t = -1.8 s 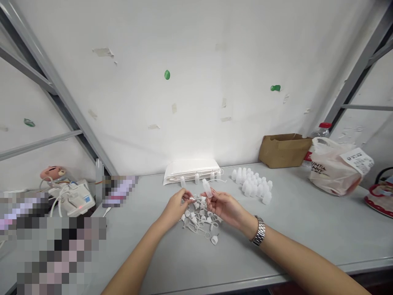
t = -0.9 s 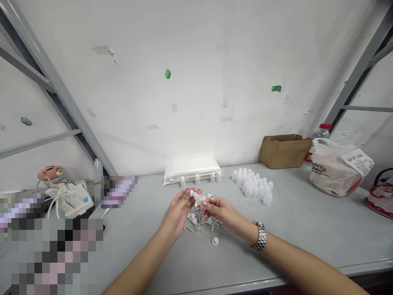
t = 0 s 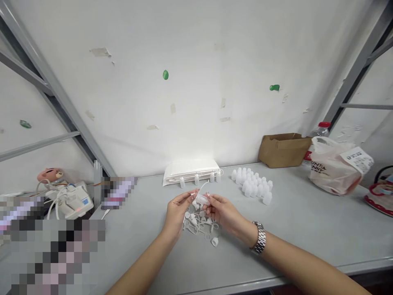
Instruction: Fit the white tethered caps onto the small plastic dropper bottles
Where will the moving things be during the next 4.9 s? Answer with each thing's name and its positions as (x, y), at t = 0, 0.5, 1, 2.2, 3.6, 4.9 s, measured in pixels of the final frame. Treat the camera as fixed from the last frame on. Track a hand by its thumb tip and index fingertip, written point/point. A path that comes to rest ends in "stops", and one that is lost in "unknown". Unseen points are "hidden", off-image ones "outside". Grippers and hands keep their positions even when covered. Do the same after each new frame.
small translucent dropper bottle: (203, 200) (202, 200) (202, 198) (208, 190) (209, 199) (185, 190)
white tethered cap: (195, 196) (195, 196) (194, 195) (202, 187) (200, 199) (188, 188)
left hand: (196, 195)/(197, 191) (195, 195)/(196, 193) (193, 194)/(194, 193) (190, 189)/(201, 196) (194, 196)/(197, 195) (193, 191)/(194, 188)

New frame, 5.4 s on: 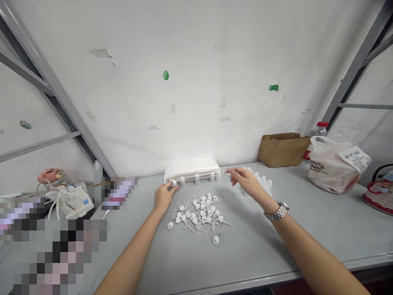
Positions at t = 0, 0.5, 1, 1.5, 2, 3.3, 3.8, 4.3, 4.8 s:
small translucent dropper bottle: hidden hidden hidden (226, 193) (217, 191) (207, 200) (208, 202) (213, 221) (203, 196)
white tethered cap: hidden hidden hidden hidden (193, 200) (199, 199) (195, 199) (182, 218) (195, 194)
left hand: (178, 187)/(176, 185) (172, 188)/(170, 186) (188, 207)/(188, 203) (188, 199)/(187, 198) (195, 196)/(195, 196) (200, 197)/(202, 194) (193, 196)/(197, 195) (193, 215)/(190, 208) (194, 191)/(198, 189)
right hand: (230, 170)/(226, 174) (247, 178)/(253, 179) (245, 181)/(248, 183) (224, 188)/(228, 192) (213, 192)/(219, 192) (207, 205)/(206, 201) (214, 214)/(210, 199) (221, 229)/(213, 205) (206, 202)/(202, 197)

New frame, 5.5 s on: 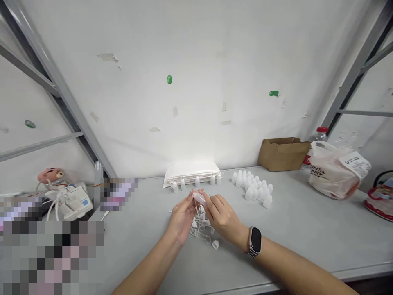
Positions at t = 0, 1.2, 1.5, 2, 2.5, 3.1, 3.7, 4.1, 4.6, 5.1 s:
small translucent dropper bottle: (200, 197) (230, 242) (209, 195) (206, 202) (204, 199) (204, 198) (204, 199) (208, 194) (212, 187) (211, 188)
left hand: (194, 192)/(199, 190) (208, 265)/(212, 226) (203, 195)/(205, 186) (200, 193)/(205, 192) (199, 192)/(201, 187) (198, 190)/(204, 189) (200, 192)/(207, 197) (191, 199)/(190, 195) (191, 206)/(198, 200) (192, 205)/(195, 205)
right hand: (207, 207)/(200, 195) (241, 254)/(226, 222) (218, 207)/(213, 190) (206, 204)/(208, 213) (205, 204)/(204, 203) (208, 196)/(205, 205) (207, 200)/(205, 206) (212, 195)/(210, 201) (215, 188)/(211, 193) (215, 188)/(211, 193)

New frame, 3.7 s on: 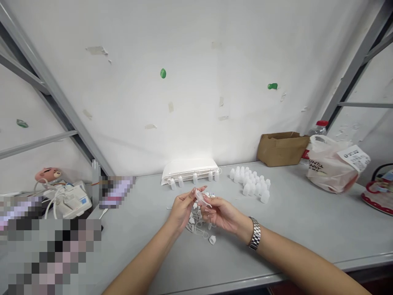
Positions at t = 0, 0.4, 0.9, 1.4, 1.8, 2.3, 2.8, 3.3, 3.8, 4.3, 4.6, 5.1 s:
small translucent dropper bottle: (200, 197) (204, 191) (209, 184) (208, 185) (206, 186) (202, 193) (203, 194) stops
left hand: (196, 189)/(204, 195) (189, 196)/(187, 192) (189, 203)/(195, 197) (190, 202)/(193, 202) (188, 202)/(189, 194) (191, 196)/(191, 195) (195, 193)/(195, 191) (194, 190)/(192, 202) (195, 193)/(193, 203) (195, 192)/(194, 205) (196, 194)/(194, 204) (194, 193)/(193, 198)
right hand: (203, 197)/(201, 203) (208, 192)/(207, 198) (212, 185)/(208, 190) (212, 185)/(208, 190) (211, 186)/(207, 192) (204, 195)/(204, 198) (204, 197)/(203, 195) (205, 201)/(202, 194) (203, 199)/(203, 200) (208, 201)/(203, 195) (209, 204)/(202, 197) (202, 198)/(202, 199)

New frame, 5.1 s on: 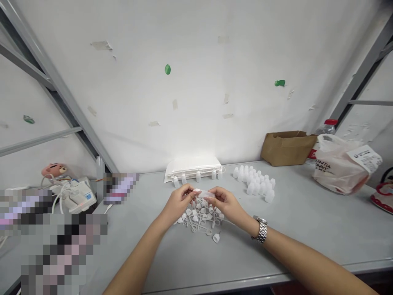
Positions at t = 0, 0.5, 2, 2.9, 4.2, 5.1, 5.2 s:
left hand: (198, 190)/(197, 196) (199, 190)/(201, 187) (198, 189)/(203, 186) (198, 189)/(204, 190) (192, 185)/(194, 185) (196, 185)/(201, 186) (193, 182)/(203, 187)

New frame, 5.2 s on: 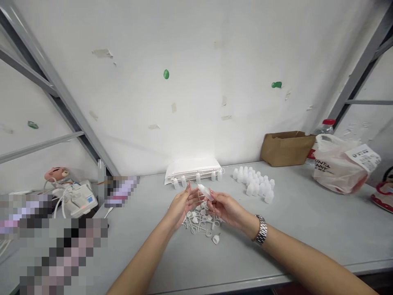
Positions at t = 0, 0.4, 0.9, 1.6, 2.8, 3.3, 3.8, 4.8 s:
white tethered cap: (200, 187) (202, 187) (201, 192) (201, 193) (202, 199) (203, 184) (200, 190) (199, 190)
left hand: (192, 184)/(203, 188) (198, 194)/(200, 192) (196, 191)/(196, 191) (196, 192)/(197, 191) (201, 196)/(199, 197) (201, 191)/(204, 190) (191, 187)/(192, 185) (187, 184)/(193, 185)
right hand: (210, 192)/(209, 200) (213, 188)/(217, 197) (211, 190)/(210, 192) (210, 191)/(209, 192) (209, 195)/(208, 198) (215, 185)/(215, 197) (211, 189)/(210, 204) (210, 191)/(210, 204)

